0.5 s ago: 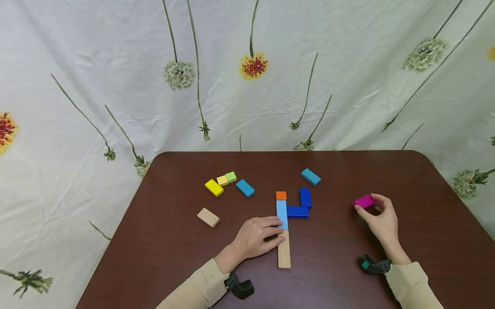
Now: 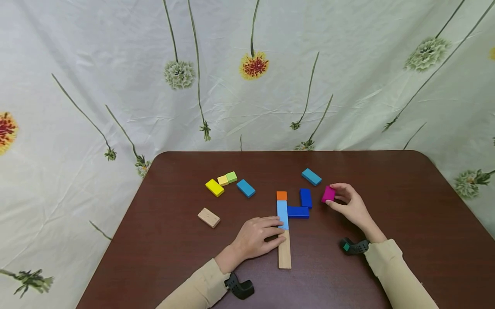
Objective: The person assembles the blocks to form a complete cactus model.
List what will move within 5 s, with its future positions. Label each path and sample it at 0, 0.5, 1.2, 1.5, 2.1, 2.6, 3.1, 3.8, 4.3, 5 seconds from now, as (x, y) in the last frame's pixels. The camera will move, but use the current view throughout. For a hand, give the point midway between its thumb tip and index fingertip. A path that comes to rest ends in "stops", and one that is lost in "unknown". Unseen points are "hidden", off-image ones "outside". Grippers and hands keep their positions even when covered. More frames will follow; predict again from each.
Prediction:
magenta block: (329, 195) (318, 189) (309, 178) (307, 178) stops
right hand: (320, 193) (308, 186) (300, 175) (298, 175) (298, 176) (297, 177) (296, 178) (304, 178) (300, 194) (280, 233)

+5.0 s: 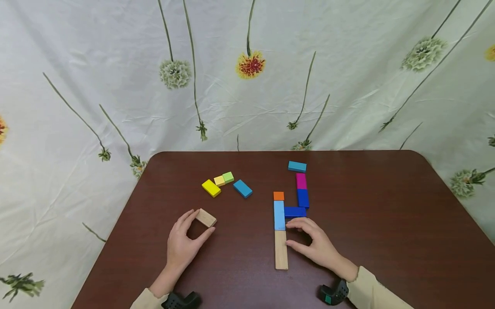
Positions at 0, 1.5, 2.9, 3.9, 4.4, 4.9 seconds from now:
short plain wooden block: (206, 218) (235, 197) (279, 178) (278, 182) stops
left hand: (197, 219) (225, 201) (267, 177) (266, 179) (268, 181) (269, 183)

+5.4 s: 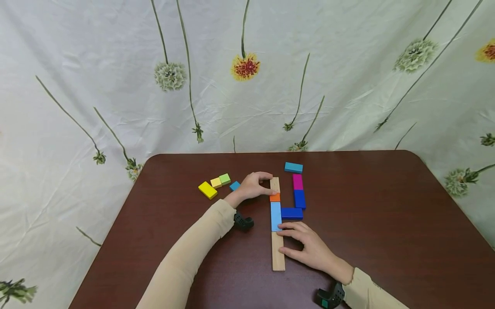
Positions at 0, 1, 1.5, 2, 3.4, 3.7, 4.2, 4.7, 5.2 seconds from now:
teal block: (294, 167) (294, 167) (294, 167) (294, 168) (280, 163) (276, 167) stops
left hand: (265, 183) (265, 171) (281, 161) (283, 164) (268, 165) stops

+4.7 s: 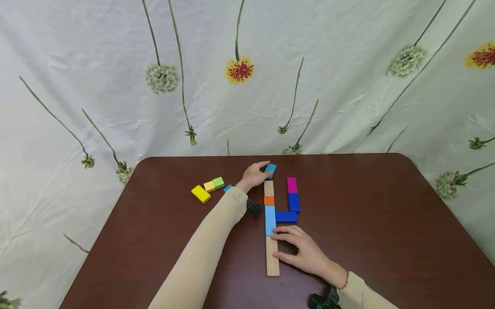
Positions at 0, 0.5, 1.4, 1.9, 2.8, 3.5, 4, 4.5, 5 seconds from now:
small pale yellow cube: (209, 186) (209, 186) (209, 186) (209, 186) (209, 186) (209, 186) (209, 185) (211, 176) (231, 157)
left hand: (261, 166) (261, 168) (259, 169) (258, 169) (233, 153) (200, 175) (202, 184) (205, 175) (224, 157)

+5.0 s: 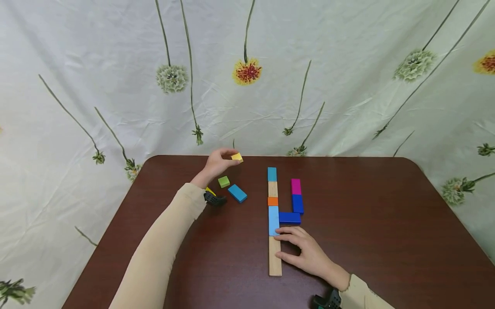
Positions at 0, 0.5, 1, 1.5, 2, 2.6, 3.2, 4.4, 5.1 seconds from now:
small pale yellow cube: (237, 157) (254, 149) (269, 153) (272, 157) (272, 162) stops
left hand: (230, 157) (246, 148) (262, 152) (265, 156) (264, 161) (262, 160) (253, 151) (196, 180) (196, 190)

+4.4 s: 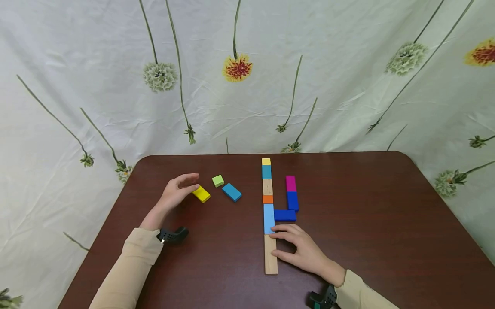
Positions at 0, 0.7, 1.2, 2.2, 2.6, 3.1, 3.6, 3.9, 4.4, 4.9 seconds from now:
bright yellow block: (201, 193) (202, 195) (207, 195) (248, 186) (252, 188) stops
left hand: (189, 180) (189, 190) (192, 194) (233, 184) (237, 186) (239, 187) (239, 187) (234, 185) (223, 189) (223, 191)

